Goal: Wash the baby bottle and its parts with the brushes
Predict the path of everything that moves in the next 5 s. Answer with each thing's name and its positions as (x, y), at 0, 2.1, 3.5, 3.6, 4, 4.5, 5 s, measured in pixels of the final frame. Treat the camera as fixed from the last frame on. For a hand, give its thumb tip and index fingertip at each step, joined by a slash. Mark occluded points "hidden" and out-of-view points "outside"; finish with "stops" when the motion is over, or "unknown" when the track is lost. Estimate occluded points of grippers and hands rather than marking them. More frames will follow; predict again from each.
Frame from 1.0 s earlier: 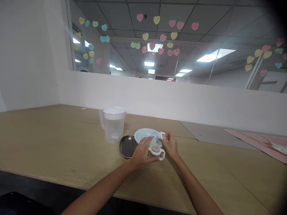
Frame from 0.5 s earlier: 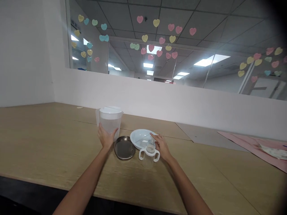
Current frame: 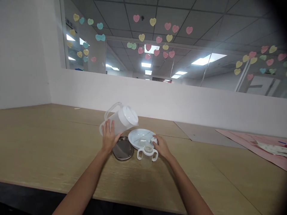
translucent plastic pitcher: (119, 121) hidden (106, 125) stops
yellow sponge brush with green handle: hidden hidden (158, 129) (155, 128) (150, 133) (151, 133) (153, 130)
clear bottle nipple with straw: hidden hidden (135, 136) (136, 133) (134, 131) (135, 129) (126, 125)
right hand: (154, 142)/(153, 136) (159, 147)/(157, 146) (163, 136)/(161, 138) (162, 136)/(159, 139) (157, 138)/(157, 143) (158, 137)/(158, 142) (160, 137)/(159, 139)

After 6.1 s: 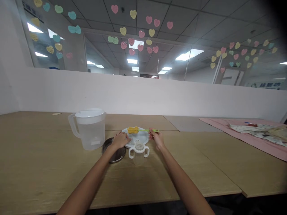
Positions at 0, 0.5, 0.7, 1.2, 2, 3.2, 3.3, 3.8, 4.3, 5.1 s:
yellow sponge brush with green handle: (142, 131) (144, 128) (143, 131) (144, 128) (147, 129) (150, 133) (149, 133) (147, 136) (146, 135) (148, 132)
clear bottle cap: (128, 138) (126, 134) (124, 134) (118, 130) (110, 144) stops
white bottle collar ring: hidden hidden hidden hidden hidden hidden hidden (129, 143) (131, 136) (120, 133)
left hand: (130, 139)/(129, 140) (129, 133)/(126, 131) (131, 136)/(124, 128) (120, 130)/(118, 125) (133, 141)/(133, 144) (118, 142)/(119, 145) (118, 139)/(118, 142) (133, 142)/(133, 143) (133, 140)/(131, 137) (125, 134)/(124, 131)
right hand: (150, 129)/(150, 130) (154, 127)/(153, 129) (153, 127)/(152, 129) (154, 128)/(154, 128) (158, 129)/(157, 129) (160, 127)/(157, 130) (158, 127)/(156, 130) (154, 128)/(152, 133) (156, 130)/(155, 132) (158, 131)/(158, 132)

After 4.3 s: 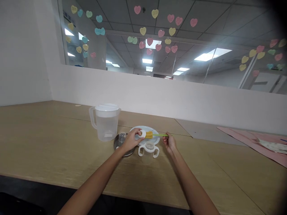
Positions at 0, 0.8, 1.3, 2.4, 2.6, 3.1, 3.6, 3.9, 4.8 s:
baby bottle with white handles: (149, 151) (149, 151) (149, 151) (137, 131) (134, 132) (133, 131) (153, 154) stops
yellow sponge brush with green handle: (156, 135) (158, 133) (160, 133) (158, 128) (156, 130) (164, 128) (161, 139) (161, 141) (161, 146)
white bottle collar ring: (142, 134) (132, 129) (127, 144) hidden hidden (124, 147) stops
left hand: (144, 138)/(141, 135) (136, 131)/(135, 128) (129, 147)/(131, 135) (145, 132)/(141, 122) (141, 133)/(140, 125) (137, 131)/(136, 123) (156, 160)/(156, 143) (155, 156)/(155, 141) (132, 132)/(128, 139)
right hand: (166, 132)/(166, 134) (169, 133)/(168, 134) (170, 135)/(170, 135) (171, 126)/(168, 129) (166, 128)/(163, 130) (176, 130)/(173, 132) (163, 142)/(162, 141) (162, 144)/(161, 144) (152, 132)/(149, 131)

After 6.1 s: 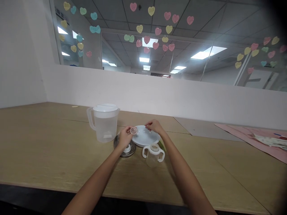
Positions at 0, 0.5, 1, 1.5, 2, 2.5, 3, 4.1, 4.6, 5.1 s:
thin wire straw brush: (148, 128) (143, 115) (143, 118) (139, 126) hidden hidden hidden hidden hidden hidden
clear bottle nipple with straw: (134, 131) (139, 131) (138, 132) (137, 133) (138, 132) (137, 133) (138, 132) (135, 131) stops
left hand: (136, 131)/(135, 130) (139, 134)/(140, 132) (139, 134)/(140, 132) (139, 134)/(141, 132) (138, 134)/(140, 133) (139, 134)/(141, 134) (139, 134)/(140, 134) (138, 132)/(140, 131) stops
right hand: (147, 128)/(145, 127) (140, 125)/(140, 123) (139, 128)/(138, 127) (139, 132)/(137, 133) (134, 122)/(133, 123) (134, 124)/(133, 127) (133, 126)/(133, 131) (135, 131)/(135, 133) (136, 128)/(135, 131) (137, 131)/(137, 131)

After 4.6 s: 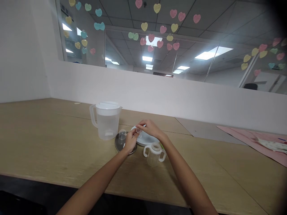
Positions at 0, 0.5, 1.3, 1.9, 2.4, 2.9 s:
right hand: (137, 126)/(137, 129) (138, 129)/(139, 129) (140, 124)/(141, 125) (142, 122)/(143, 124) (145, 120)/(145, 122) (145, 115)/(146, 116)

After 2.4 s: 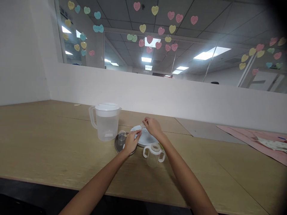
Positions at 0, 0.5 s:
right hand: (144, 121)/(144, 123) (145, 116)/(145, 116)

